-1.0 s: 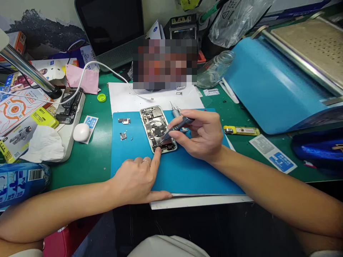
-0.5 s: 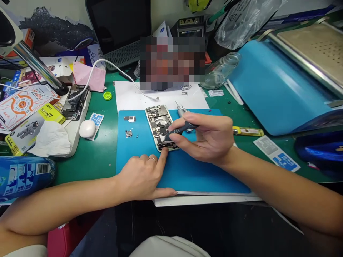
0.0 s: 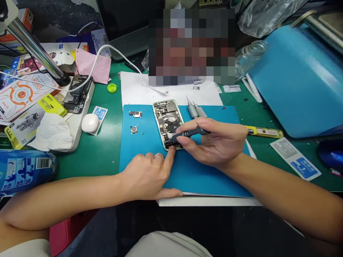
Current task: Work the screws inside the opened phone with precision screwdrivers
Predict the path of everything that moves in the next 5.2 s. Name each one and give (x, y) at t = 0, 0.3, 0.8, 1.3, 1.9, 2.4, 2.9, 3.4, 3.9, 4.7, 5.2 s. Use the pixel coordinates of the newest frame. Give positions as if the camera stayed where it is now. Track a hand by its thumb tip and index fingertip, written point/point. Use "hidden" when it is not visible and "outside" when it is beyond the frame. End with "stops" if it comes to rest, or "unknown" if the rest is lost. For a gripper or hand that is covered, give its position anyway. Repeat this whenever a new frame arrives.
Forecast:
dark gray precision screwdriver: (186, 133) (185, 134) (183, 134) (182, 134) (181, 134) (181, 135) (183, 134) (187, 132) (188, 132) (184, 130) (195, 119)
left hand: (183, 195)/(172, 147) (183, 195)/(172, 147) (183, 195)/(172, 147) (182, 194)/(171, 148) (183, 195)/(171, 148) (183, 194)/(169, 149) (202, 201)/(192, 167) unknown
right hand: (177, 138)/(201, 123) (173, 138)/(194, 122) (175, 138)/(195, 124) (172, 138)/(187, 128) (170, 141)/(184, 129) (176, 138)/(187, 127) (174, 139)/(188, 126) (171, 141)/(201, 125) (179, 138)/(203, 125) (174, 139)/(189, 120) (182, 129)/(205, 99)

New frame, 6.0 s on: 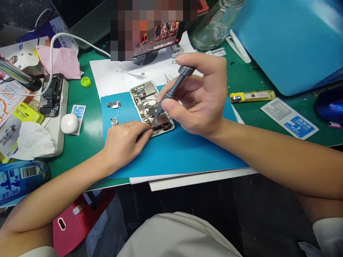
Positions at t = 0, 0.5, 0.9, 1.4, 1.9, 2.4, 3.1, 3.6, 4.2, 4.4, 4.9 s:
dark gray precision screwdriver: (171, 94) (173, 93) (176, 91) (176, 89) (177, 88) (177, 87) (178, 88) (167, 102) (184, 90) (171, 91) (166, 95)
left hand: (149, 129)/(149, 130) (149, 131)/(150, 128) (151, 134)/(153, 127) (155, 140)/(151, 129) (155, 142)/(152, 130) (155, 142)/(150, 131) (157, 148)/(152, 142) (154, 145)/(149, 144) (155, 148)/(147, 146) stops
right hand: (161, 109)/(175, 65) (163, 107)/(176, 65) (166, 103)/(182, 60) (167, 101)/(184, 58) (167, 99)/(179, 57) (168, 98)/(180, 58) (164, 102)/(180, 53) (156, 110)/(171, 75) (185, 92)/(169, 97) (183, 100)/(168, 105) (211, 85)/(189, 85)

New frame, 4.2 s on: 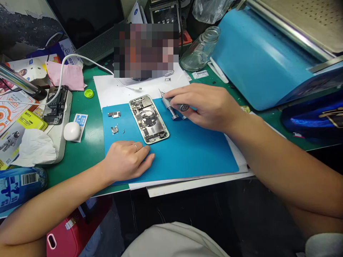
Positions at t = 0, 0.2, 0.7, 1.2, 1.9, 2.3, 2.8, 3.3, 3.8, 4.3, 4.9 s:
dark gray precision screwdriver: (177, 104) (166, 105) (162, 107) stops
silver-gray precision screwdriver: hidden hidden (177, 106) (177, 106) (177, 106) (176, 105) (203, 122) (198, 117) (159, 119) (158, 113) (155, 117)
left hand: (153, 155)/(145, 154) (153, 155)/(145, 154) (153, 155)/(145, 152) (153, 155)/(146, 151) (154, 154)/(145, 152) (153, 155)/(146, 152) (152, 156)/(146, 152) (151, 157)/(145, 154) (150, 155)/(148, 149) (152, 154)/(150, 146) (152, 155)/(150, 147)
right hand: (178, 107)/(165, 110) (177, 113)/(164, 116) (199, 101)/(181, 100) (192, 113)/(183, 111) (186, 118)/(178, 114) (182, 119)/(175, 113) (222, 109)/(210, 105) (188, 125)/(198, 102) (153, 134)/(170, 112) (156, 129)/(166, 98) (154, 130)/(161, 103)

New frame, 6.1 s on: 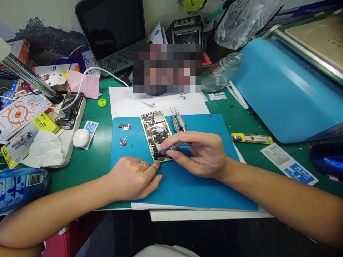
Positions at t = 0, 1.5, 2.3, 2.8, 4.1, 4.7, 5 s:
silver-gray precision screwdriver: (173, 146) (167, 156) (167, 156) (167, 156) (166, 153) (173, 147) (174, 145)
left hand: (163, 176)/(158, 165) (161, 176)/(157, 165) (161, 175)/(157, 166) (162, 174)/(156, 167) (161, 174)/(156, 167) (162, 175)/(159, 165) (155, 159)/(157, 156)
right hand: (167, 152)/(166, 146) (168, 161)/(165, 161) (165, 162)/(165, 164) (167, 162)/(166, 155) (164, 159)/(164, 148) (167, 153)/(176, 135) (167, 152)/(180, 134)

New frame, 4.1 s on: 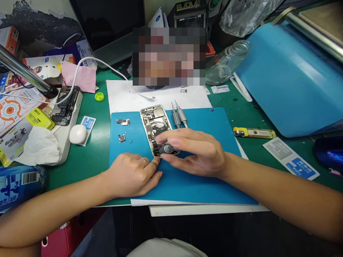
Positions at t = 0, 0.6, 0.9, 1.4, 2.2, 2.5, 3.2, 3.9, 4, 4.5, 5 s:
silver-gray precision screwdriver: (167, 149) (174, 143) (175, 141) (180, 144) (192, 138) (195, 135) (198, 127) (174, 152) (172, 151) stops
left hand: (161, 171)/(156, 163) (161, 172)/(158, 161) (154, 156)/(156, 152) (155, 154)/(157, 154) (155, 154)/(158, 150) (152, 153)/(157, 149) (154, 155)/(159, 153) (163, 178)/(154, 177) (163, 179)/(154, 177) (152, 156)/(157, 151) (156, 154)/(158, 151)
right hand: (164, 155)/(164, 144) (167, 149)/(179, 130) (167, 148)/(182, 128) (173, 148)/(198, 129) (180, 141)/(219, 120) (183, 138)/(222, 120) (185, 135)/(228, 109) (167, 150)/(168, 149) stops

